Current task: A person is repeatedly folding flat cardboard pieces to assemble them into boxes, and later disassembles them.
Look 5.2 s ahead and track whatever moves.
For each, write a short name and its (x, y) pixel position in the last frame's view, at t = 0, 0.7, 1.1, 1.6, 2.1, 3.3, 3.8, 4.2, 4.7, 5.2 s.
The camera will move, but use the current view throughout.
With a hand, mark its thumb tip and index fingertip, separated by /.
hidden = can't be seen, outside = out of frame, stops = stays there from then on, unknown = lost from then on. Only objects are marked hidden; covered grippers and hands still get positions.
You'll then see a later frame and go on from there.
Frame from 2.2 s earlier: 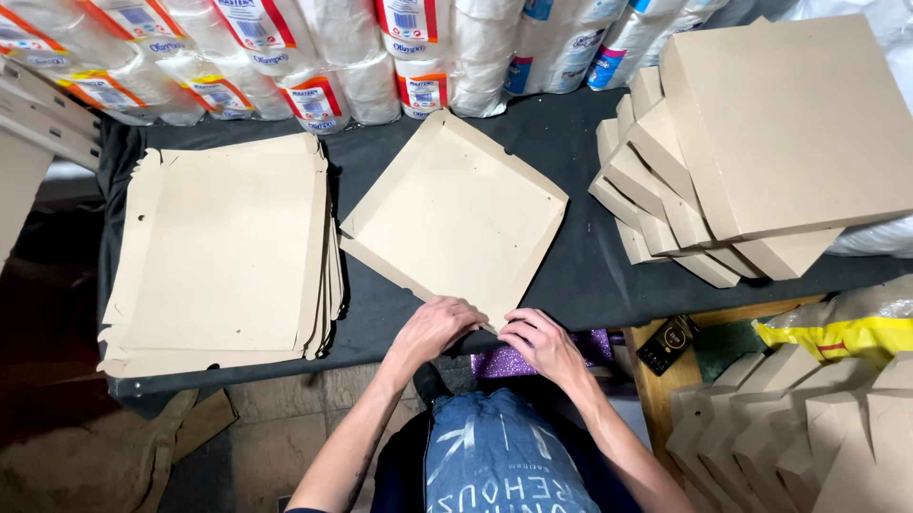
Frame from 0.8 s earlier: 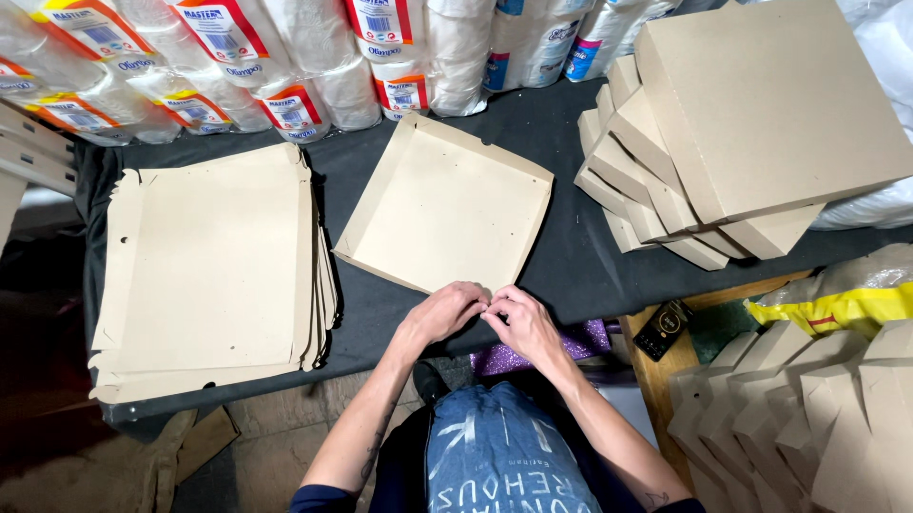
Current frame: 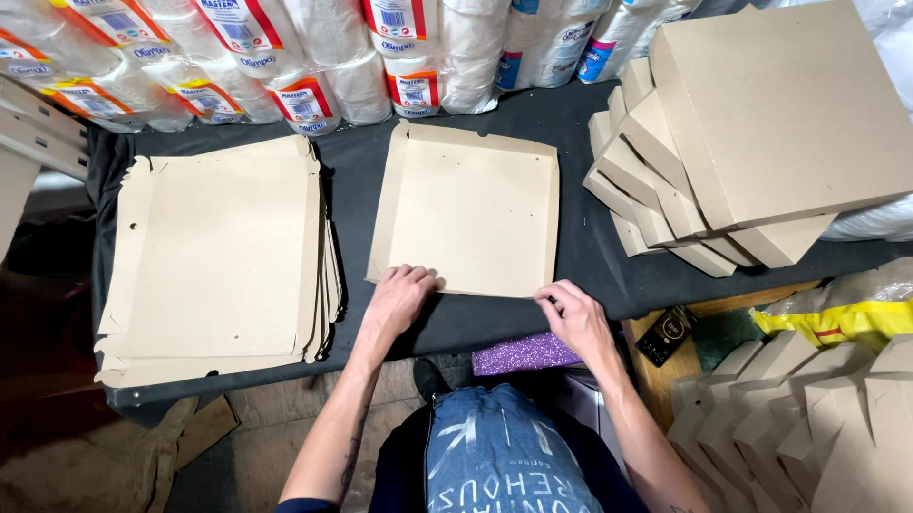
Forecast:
brown cardboard box piece: (468, 211) (451, 224) (452, 210) (464, 219) (475, 225) (453, 224) (454, 223) (453, 222) (480, 256) (540, 249)
left hand: (432, 296)/(434, 291) (451, 346)/(478, 306) (476, 319)/(469, 318) (502, 311)/(496, 314) (458, 319)/(459, 302) (479, 317)/(471, 321) (482, 316)/(475, 320) (482, 318)/(478, 317) (490, 355)/(493, 353) (368, 335)/(360, 283)
right hand: (541, 303)/(535, 300) (489, 330)/(487, 318) (476, 333)/(478, 321) (520, 322)/(522, 320) (550, 314)/(546, 310) (494, 332)/(501, 331) (499, 328)/(509, 328) (491, 323)/(508, 319) (534, 325)/(545, 292) (617, 334)/(621, 292)

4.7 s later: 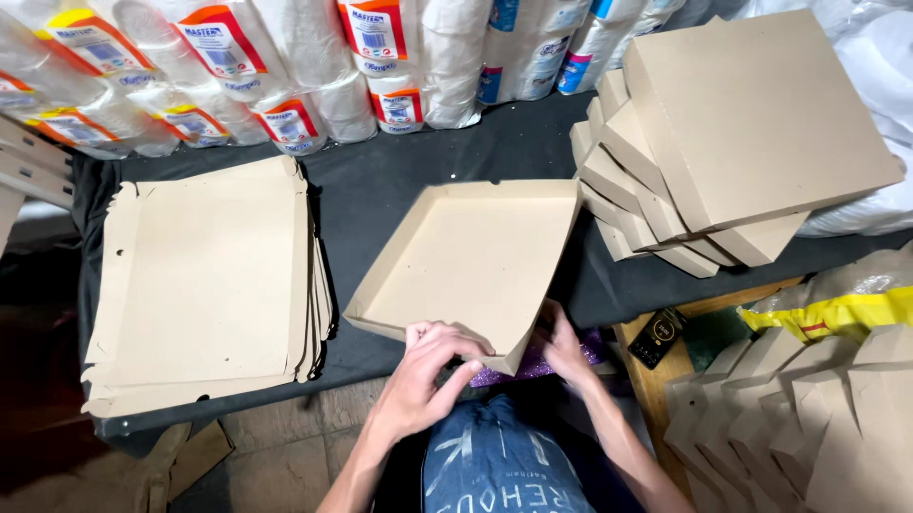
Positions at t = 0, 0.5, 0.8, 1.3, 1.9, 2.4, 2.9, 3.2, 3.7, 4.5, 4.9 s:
brown cardboard box piece: (468, 268) (524, 259) (689, 191) (788, 104) (773, 109) (751, 114) stops
brown cardboard box piece: (201, 274) (201, 274) (201, 274) (201, 274) (201, 274) (201, 274) (189, 280) (314, 277) (433, 263) (432, 243) (449, 243)
left hand: (480, 366)/(484, 363) (360, 351)/(350, 300) (503, 351)/(489, 273) (507, 391)/(519, 361) (462, 372)/(469, 348) (296, 373)/(275, 357) (256, 356)/(257, 343) (420, 348)/(421, 335) (484, 341)/(486, 338) (492, 329)/(488, 328) (410, 349)/(414, 341)
right hand: (525, 333)/(535, 301) (606, 339)/(608, 297) (825, 281)/(810, 272) outside outside (490, 354)/(489, 356) (451, 378)/(448, 377) (466, 329)/(464, 297) (541, 320)/(531, 316) (502, 329)/(504, 311) (526, 313)/(511, 304)

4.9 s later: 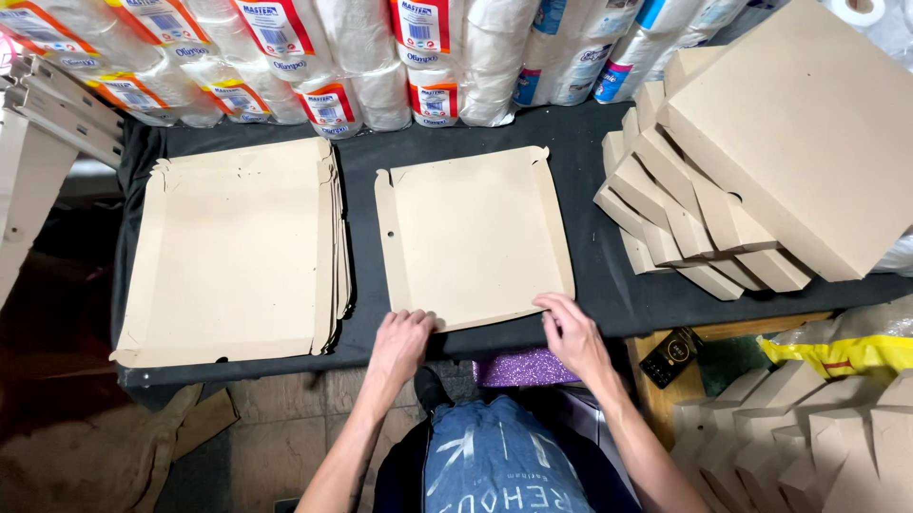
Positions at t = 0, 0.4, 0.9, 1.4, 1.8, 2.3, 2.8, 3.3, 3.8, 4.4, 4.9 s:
brown cardboard box piece: (475, 239) (475, 244) (479, 232) (480, 232) (478, 246) (477, 241) (474, 232) (480, 236) (470, 242) (468, 235) (483, 261)
left hand: (426, 339)/(430, 332) (475, 363)/(490, 342) (502, 334)/(489, 334) (428, 318)/(427, 312) (486, 384)/(499, 341) (486, 339)/(478, 335) (500, 325)/(488, 329) (410, 326)/(420, 314) (471, 340)/(465, 338) (486, 335)/(480, 332) (488, 359)/(488, 360)
right hand: (546, 316)/(532, 305) (529, 348)/(522, 321) (512, 348)/(518, 347) (554, 319)/(551, 316) (510, 357)/(511, 327) (515, 358)/(515, 355) (511, 337)/(512, 323) (569, 311)/(556, 297) (510, 349)/(505, 340) (490, 340)/(496, 339) (537, 335)/(541, 325)

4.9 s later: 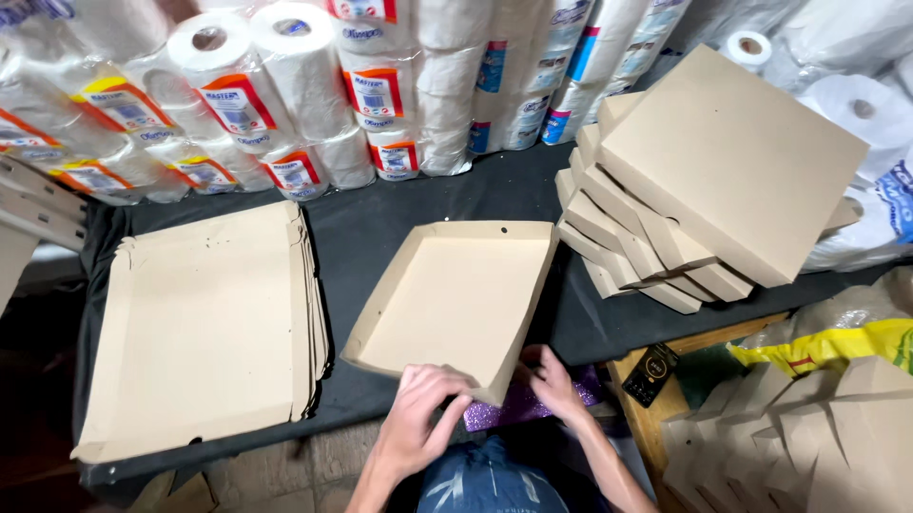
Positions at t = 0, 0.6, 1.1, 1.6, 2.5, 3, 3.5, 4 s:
brown cardboard box piece: (456, 302) (558, 298) (806, 127) (772, 127) (760, 132) stops
left hand: (470, 398)/(470, 399) (406, 395)/(402, 364) (508, 424)/(519, 406) (481, 415)/(491, 404) (444, 382)/(441, 379) stops
right hand: (519, 368)/(521, 357) (653, 365)/(622, 340) (908, 199)/outside (845, 191)/(878, 195) (565, 299)/(567, 280) (573, 289)/(577, 270) (590, 276)/(599, 254) (614, 263)/(627, 239)

